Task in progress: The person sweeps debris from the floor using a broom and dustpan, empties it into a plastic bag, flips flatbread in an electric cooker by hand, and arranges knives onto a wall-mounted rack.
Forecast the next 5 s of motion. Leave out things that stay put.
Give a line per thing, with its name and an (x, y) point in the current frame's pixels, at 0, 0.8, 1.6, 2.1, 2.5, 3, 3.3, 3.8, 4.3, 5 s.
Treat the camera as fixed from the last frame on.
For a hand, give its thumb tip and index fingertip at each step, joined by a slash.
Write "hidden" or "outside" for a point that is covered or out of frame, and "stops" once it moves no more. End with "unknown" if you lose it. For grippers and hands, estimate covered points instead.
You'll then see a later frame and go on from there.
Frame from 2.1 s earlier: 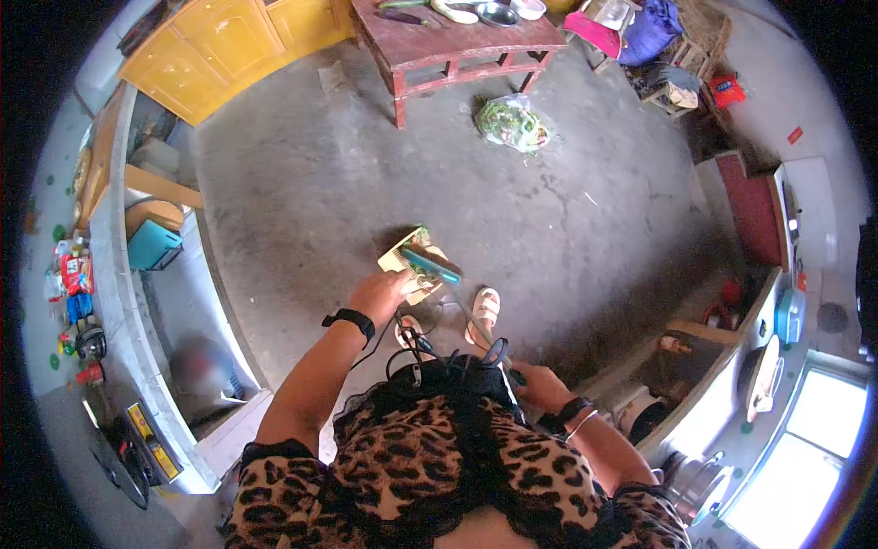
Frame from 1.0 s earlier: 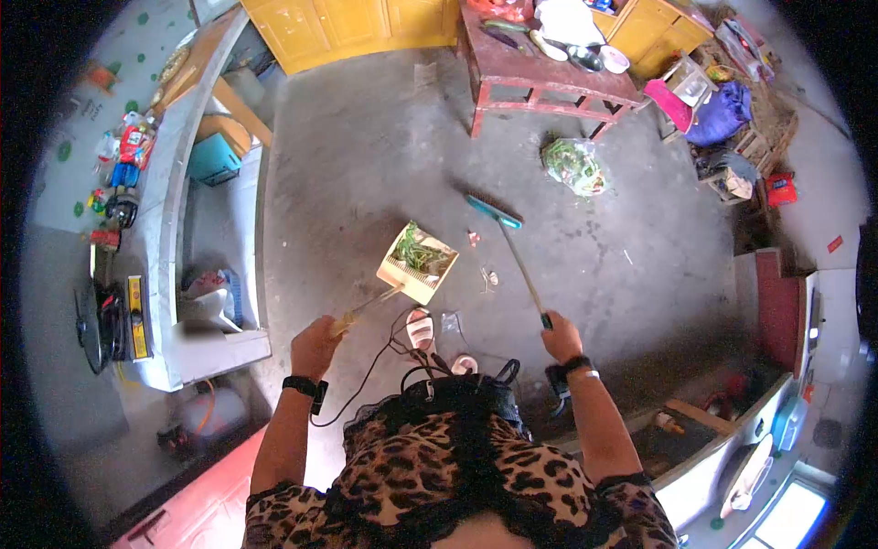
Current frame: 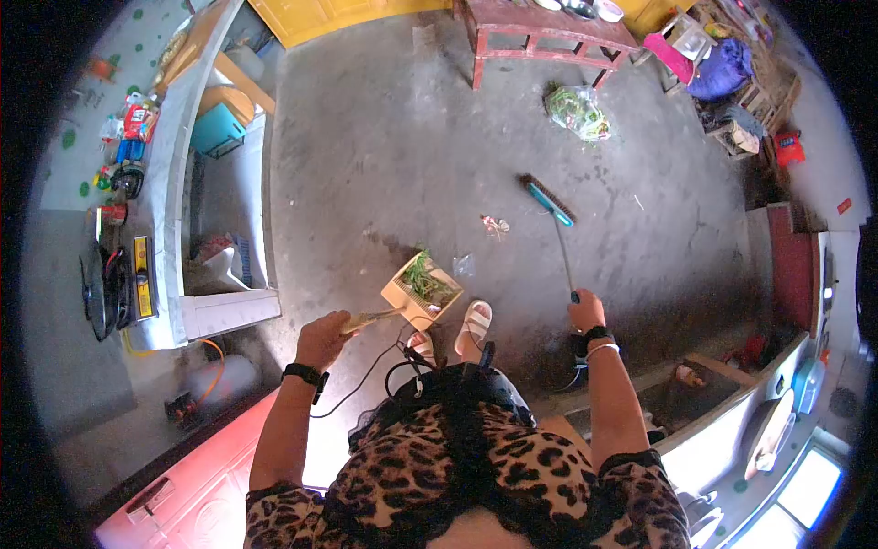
teal broom with metal handle: (561, 240) (425, 357) (506, 293) (645, 243) (682, 247) (676, 198) (661, 174) (694, 119) (688, 95) (692, 133)
yellow long-handled dustpan: (417, 294) (378, 328) (422, 255) (529, 191) (572, 152) (588, 102) (581, 96) (598, 94) (607, 94) (608, 92)
left hand: (355, 328)/(343, 322) (355, 352)/(351, 343) (366, 291)/(355, 283) (446, 199)/(434, 194) (504, 142)/(491, 137) (530, 93)/(523, 87) (534, 93)/(527, 88) (567, 100)/(554, 95) (593, 109)/(584, 103) (594, 106)/(588, 100)
right hand: (571, 300)/(573, 294) (478, 445)/(478, 427) (550, 433)/(562, 408) (644, 335)/(648, 322) (669, 288)/(671, 286) (670, 231)/(670, 232) (683, 231)/(679, 229) (718, 171)/(716, 165) (710, 134)/(706, 129) (726, 171)/(722, 166)

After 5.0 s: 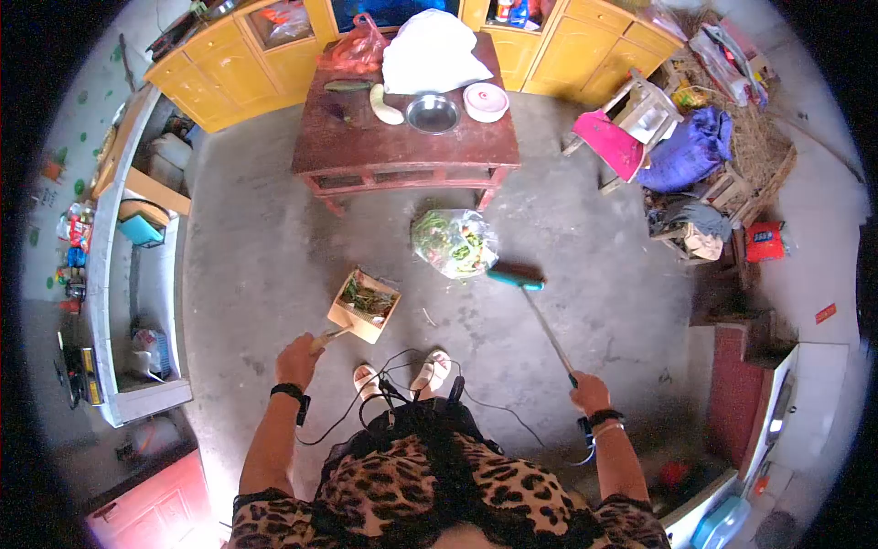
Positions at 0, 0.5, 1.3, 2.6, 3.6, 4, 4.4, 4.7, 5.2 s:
teal broom with metal handle: (540, 321) (540, 330) (427, 361) (362, 312) (331, 335) (405, 350) (537, 326) (596, 309) (588, 318)
left hand: (320, 347)/(309, 344) (319, 344)/(307, 340) (271, 353)/(264, 342) (267, 340)/(260, 334) (265, 342)/(261, 337) (263, 351)/(257, 334) (317, 315)/(310, 298) (451, 307)/(448, 297) (481, 261)/(476, 263)
right hand: (576, 385)/(575, 373) (542, 394)/(546, 384) (451, 451)/(459, 437) (394, 388)/(395, 373) (389, 438)/(395, 419) (455, 463)/(461, 442) (560, 436)/(564, 417) (604, 387)/(607, 376) (611, 394)/(614, 396)

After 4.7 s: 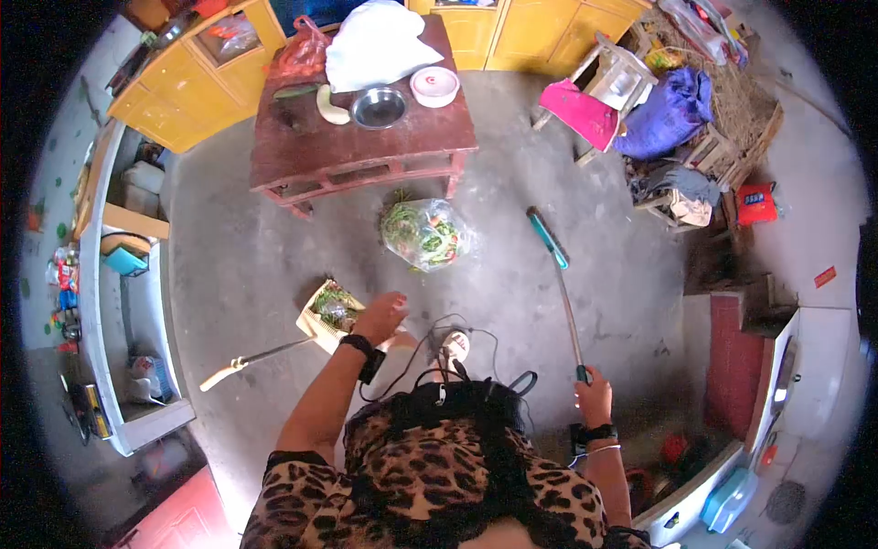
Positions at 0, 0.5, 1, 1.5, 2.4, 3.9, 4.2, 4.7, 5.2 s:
teal broom with metal handle: (565, 296) (565, 303) (558, 297) (553, 298) (566, 297) (562, 159) (529, 119) (532, 168) (522, 129)
clear plastic bag of vegetable scraps: (427, 233) (427, 233) (427, 233) (424, 235) (467, 217) (539, 251) stops
left hand: (404, 310)/(402, 299) (440, 255)/(436, 257) (456, 242)/(452, 238) (453, 256)/(443, 252) (481, 216)/(478, 214) (388, 230)/(387, 233) (382, 350)/(381, 353) (416, 326)/(415, 327) (410, 317)/(407, 318)
right hand: (578, 381)/(582, 368) (593, 383)/(597, 384) (560, 365)/(565, 365) (482, 300)/(492, 284) (583, 375)/(595, 371) (601, 241)/(604, 247) (545, 166)/(547, 171) (578, 221)/(577, 222) (568, 177)/(566, 176)

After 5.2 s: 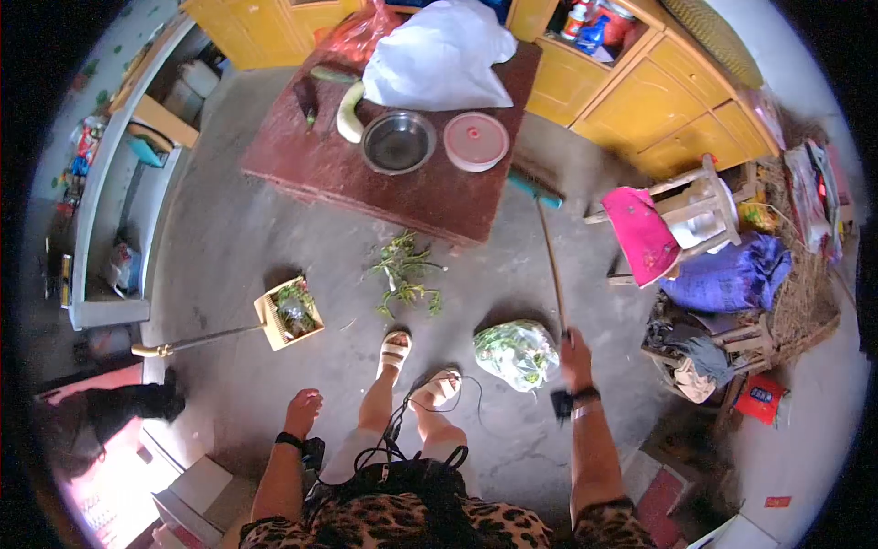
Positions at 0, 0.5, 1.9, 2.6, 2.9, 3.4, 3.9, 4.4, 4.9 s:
teal broom with metal handle: (549, 247) (527, 270) (334, 325) (340, 358) (369, 384) (334, 387) (318, 391) (349, 409) (265, 406)
yellow long-handled dustpan: (287, 314) (287, 314) (286, 315) (276, 317) (277, 318) (298, 329) stops
left hand: (318, 395)/(318, 391) (291, 421)/(294, 419) (156, 344)/(152, 337) (167, 364)/(159, 357) (165, 371)/(157, 366) (186, 384)/(176, 378) (195, 382)/(185, 374) (192, 381)/(183, 374) (191, 376)/(182, 369)
right hand: (564, 335)/(565, 330) (545, 340)/(548, 337) (352, 420)/(363, 409) (373, 455)/(380, 446) (369, 450)/(372, 445) (354, 469)/(360, 460) (350, 473)/(357, 465) (349, 481)/(356, 473) (298, 498)/(303, 484)

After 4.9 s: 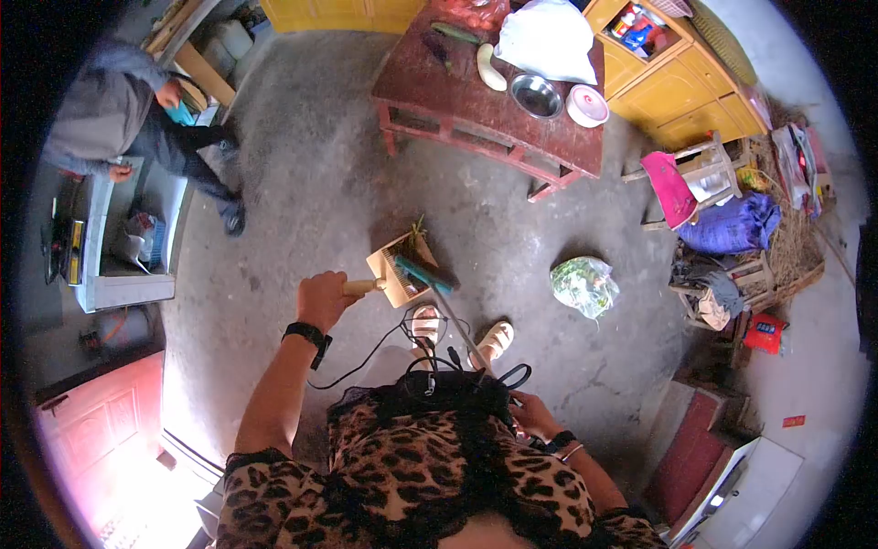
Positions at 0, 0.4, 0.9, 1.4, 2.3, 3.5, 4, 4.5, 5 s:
teal broom with metal handle: (453, 316) (476, 306) (494, 253) (435, 314) (500, 342) (446, 325) (490, 354) (478, 385) (432, 424)
yellow long-handled dustpan: (399, 272) (396, 271) (374, 275) (366, 280) (396, 321) (357, 389) (363, 382) (363, 394) (364, 404)
left hand: (358, 293)/(341, 287) (330, 308)/(314, 305) (320, 327)/(305, 325) (327, 315)/(312, 311) (338, 407)/(326, 412) (324, 445)/(312, 447) (321, 431)/(311, 425) stops
right hand: (509, 405)/(503, 392) (553, 399)/(550, 385) (541, 325)/(541, 316) (505, 377)/(502, 378) (585, 427)/(582, 409) (499, 356)/(499, 348) (538, 428)/(538, 417) (501, 439)/(501, 431) (500, 484)/(498, 472)

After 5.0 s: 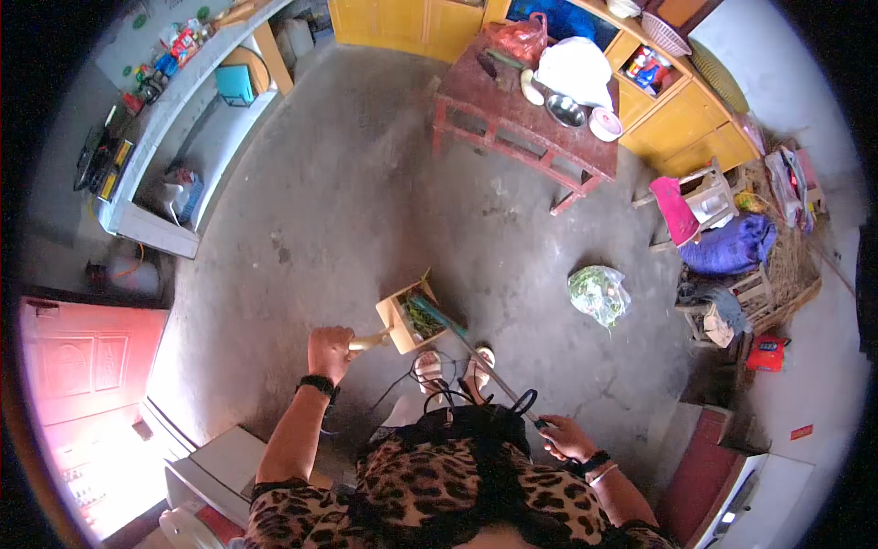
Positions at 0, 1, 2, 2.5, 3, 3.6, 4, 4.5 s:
teal broom with metal handle: (473, 355) (565, 291) (661, 390) (683, 379) (699, 357) (717, 324) stops
yellow long-handled dustpan: (409, 318) (511, 290) (701, 299) (724, 270) (732, 256) (750, 258) (744, 259) (725, 272)
left hand: (357, 346)/(348, 341) (440, 311)/(420, 313) (673, 260)/(663, 250) (703, 235)/(698, 225) (728, 253)/(728, 246) (747, 260)/(744, 258) (751, 263)/(746, 253) (722, 261)/(719, 248)
right hand: (542, 427)/(537, 419) (620, 430)/(628, 414) (686, 428)/(684, 426) (727, 379)/(725, 379) (758, 334)/(754, 330) (740, 271)/(735, 267) (730, 261)/(727, 250) (747, 281)/(746, 280)

